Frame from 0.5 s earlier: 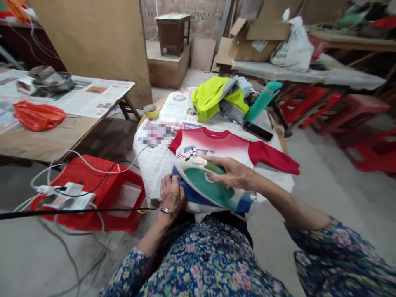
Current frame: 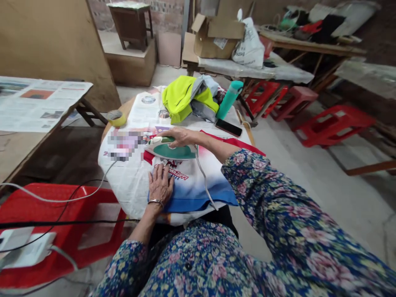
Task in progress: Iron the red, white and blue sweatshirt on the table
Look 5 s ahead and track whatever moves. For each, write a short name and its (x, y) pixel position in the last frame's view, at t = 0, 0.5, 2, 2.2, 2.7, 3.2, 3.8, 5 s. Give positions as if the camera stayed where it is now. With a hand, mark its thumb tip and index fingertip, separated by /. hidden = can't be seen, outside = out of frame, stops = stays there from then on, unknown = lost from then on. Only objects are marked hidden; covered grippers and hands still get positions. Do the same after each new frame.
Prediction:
green and white iron: (171, 148) (198, 139) hidden (248, 163) (205, 199) (246, 179) (207, 182) (220, 148)
right hand: (171, 146)/(155, 140) (198, 138)/(186, 127) unknown

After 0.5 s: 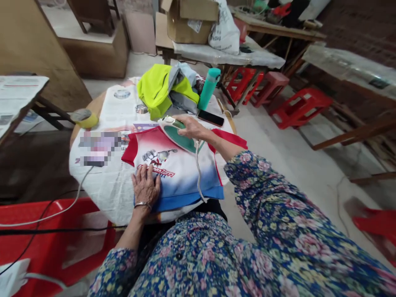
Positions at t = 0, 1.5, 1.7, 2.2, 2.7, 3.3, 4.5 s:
green and white iron: (181, 134) hidden (231, 152) (193, 194) (230, 169) (194, 177) (203, 141)

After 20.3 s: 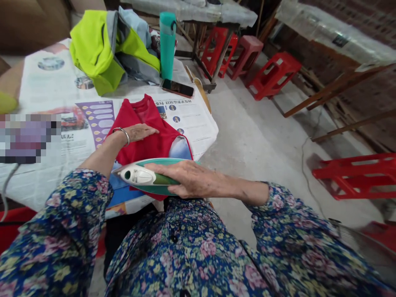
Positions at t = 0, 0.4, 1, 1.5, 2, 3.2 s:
green and white iron: (155, 177) (177, 196) (156, 136) (157, 108) (185, 156) (172, 132)
red, white and blue sweatshirt: (145, 148) (145, 148) (145, 148) (145, 148) (145, 148) (128, 139)
left hand: (152, 130)/(154, 137) (155, 142)/(157, 136) (151, 163)/(155, 161) (153, 161)/(154, 161) (151, 158)/(150, 160) (122, 84)/(106, 80)
right hand: (167, 187)/(139, 173) (186, 196)/(161, 182) (155, 137)/(140, 127) (152, 104)/(143, 93) (183, 153)/(173, 136) (173, 134)/(160, 118)

